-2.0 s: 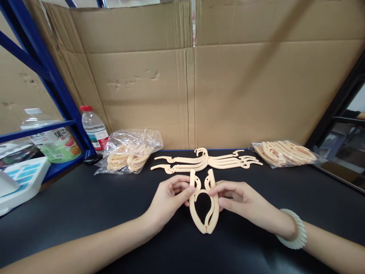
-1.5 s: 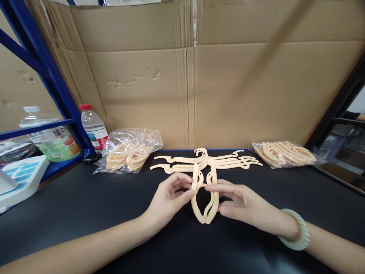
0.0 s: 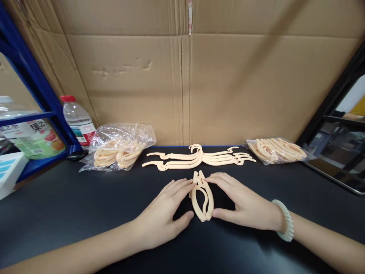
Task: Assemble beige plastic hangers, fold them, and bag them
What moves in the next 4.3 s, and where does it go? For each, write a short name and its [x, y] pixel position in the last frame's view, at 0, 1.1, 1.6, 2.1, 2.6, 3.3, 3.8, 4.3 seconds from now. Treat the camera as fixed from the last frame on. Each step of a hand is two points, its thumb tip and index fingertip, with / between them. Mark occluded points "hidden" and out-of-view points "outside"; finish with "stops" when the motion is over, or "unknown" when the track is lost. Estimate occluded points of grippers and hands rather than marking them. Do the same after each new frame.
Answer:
left hand: [191, 213]/[200, 185] [188, 208]/[196, 187] [189, 209]/[196, 189] [186, 208]/[196, 189] [186, 208]/[194, 189] stops
right hand: [213, 217]/[203, 183] [217, 209]/[201, 191] [218, 209]/[201, 192] [220, 206]/[203, 193] [221, 205]/[204, 192] [221, 204]/[207, 195] [229, 175]/[240, 181] [241, 162]/[243, 164]

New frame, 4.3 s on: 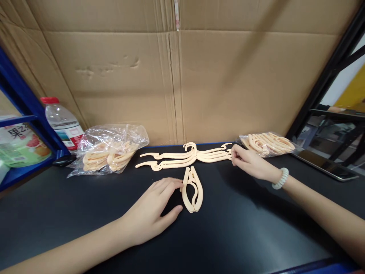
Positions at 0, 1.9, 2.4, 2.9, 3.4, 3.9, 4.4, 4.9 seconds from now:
beige folding plastic hanger: [195, 158] [195, 158] [195, 158] [195, 158] [197, 151] [196, 151] [195, 158] [194, 159]
right hand: [234, 158]/[236, 160] [226, 163]/[219, 161] [226, 163]/[219, 161] [224, 163]/[219, 161] [227, 156]/[228, 157] [226, 161]/[219, 155] [229, 167]/[220, 165] [230, 163]/[223, 163]

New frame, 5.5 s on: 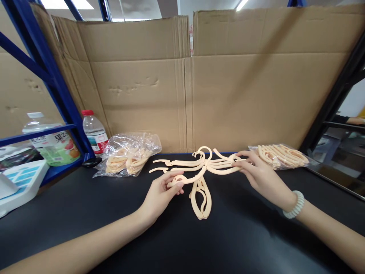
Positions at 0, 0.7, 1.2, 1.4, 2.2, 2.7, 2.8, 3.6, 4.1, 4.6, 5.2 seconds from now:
beige folding plastic hanger: [201, 198] [201, 198] [201, 198] [201, 198] [201, 198] [201, 198] [201, 198] [200, 194] [197, 192] stops
beige folding plastic hanger: [206, 167] [206, 186] [206, 200] [203, 200] [207, 196] [207, 191] [207, 190] [224, 192] [216, 193] stops
left hand: [185, 182]/[185, 173] [183, 179]/[177, 167] [192, 185]/[192, 180] [193, 186]/[192, 181] [199, 199]/[201, 186] [197, 196]/[199, 183] [198, 196]/[199, 183] [195, 219]/[208, 208] [195, 219]/[210, 205] [195, 218]/[208, 202] [195, 219]/[209, 201]
right hand: [243, 167]/[234, 166] [234, 171]/[229, 168] [223, 187]/[227, 184] [219, 201]/[209, 198] [223, 209]/[205, 188] [224, 204]/[209, 189] [224, 204]/[209, 189] [224, 188]/[223, 191] [224, 210]/[214, 193] [224, 214]/[213, 198] [224, 213]/[212, 200]

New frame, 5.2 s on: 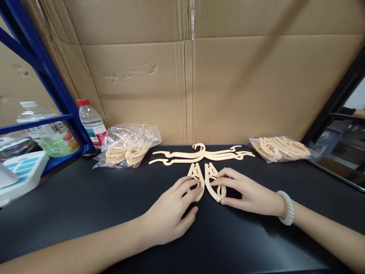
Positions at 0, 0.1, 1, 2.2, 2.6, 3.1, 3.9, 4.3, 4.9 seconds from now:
left hand: [194, 208]/[208, 191] [194, 207]/[208, 190] [193, 207]/[202, 202] [189, 199]/[196, 198] [180, 181]/[184, 182] [182, 185]/[188, 188] [182, 186]/[188, 188] [179, 177]/[182, 169] [176, 173]/[172, 155]
right hand: [222, 202]/[212, 190] [222, 202]/[212, 191] [223, 202]/[211, 186] [224, 198]/[213, 182] [229, 175]/[222, 169] [237, 164]/[230, 155] [233, 165]/[232, 166] [234, 160]/[236, 162] [234, 164]/[232, 164]

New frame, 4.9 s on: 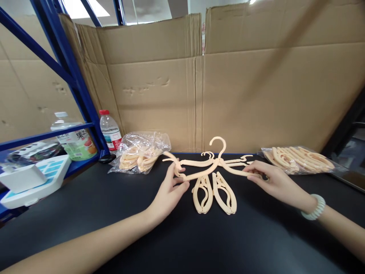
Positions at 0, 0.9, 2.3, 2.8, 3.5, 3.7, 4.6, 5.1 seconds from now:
beige folding plastic hanger: [202, 194] [202, 194] [202, 194] [202, 194] [202, 194] [202, 194] [202, 194] [205, 185]
beige folding plastic hanger: [217, 164] [212, 164] [221, 189] [214, 196] [221, 196] [221, 197] [224, 209] [247, 187]
left hand: [187, 181]/[183, 163] [194, 181]/[195, 176] [196, 180]/[196, 181] [200, 184]/[200, 189] [209, 200]/[206, 195] [212, 207]/[216, 195] [210, 207]/[216, 198] [212, 222]/[227, 206]
right hand: [248, 175]/[245, 175] [252, 171]/[250, 169] [256, 164]/[260, 165] [239, 195]/[227, 190] [236, 211]/[218, 191] [237, 211]/[219, 192] [239, 226]/[219, 203] [245, 181]/[240, 183]

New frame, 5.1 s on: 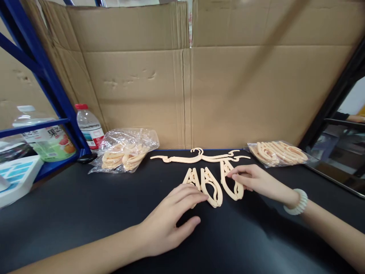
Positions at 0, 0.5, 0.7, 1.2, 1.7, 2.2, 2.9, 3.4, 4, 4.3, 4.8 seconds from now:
beige folding plastic hanger: [191, 181] [187, 183] [184, 182] [181, 179] [180, 178] [180, 178] [180, 181] stops
beige folding plastic hanger: [211, 187] [207, 186] [204, 184] [200, 180] [199, 180] stops
beige folding plastic hanger: [232, 181] [225, 182] [222, 183] [220, 182] [217, 181] stops
left hand: [196, 217]/[212, 200] [206, 244]/[215, 203] [204, 241]/[213, 200] [201, 228]/[207, 195] [196, 229]/[206, 196] [193, 224]/[205, 204] [177, 180]/[171, 184] [176, 178]/[173, 181] [176, 182]/[176, 183] stops
right hand: [230, 175]/[226, 177] [228, 201]/[219, 179] [229, 203]/[219, 180] [225, 199]/[212, 185] [222, 197]/[209, 183] [225, 195]/[212, 186] [227, 185]/[234, 190] [229, 175]/[235, 181] [238, 162]/[233, 156] [232, 170]/[225, 159] [231, 168]/[228, 168]

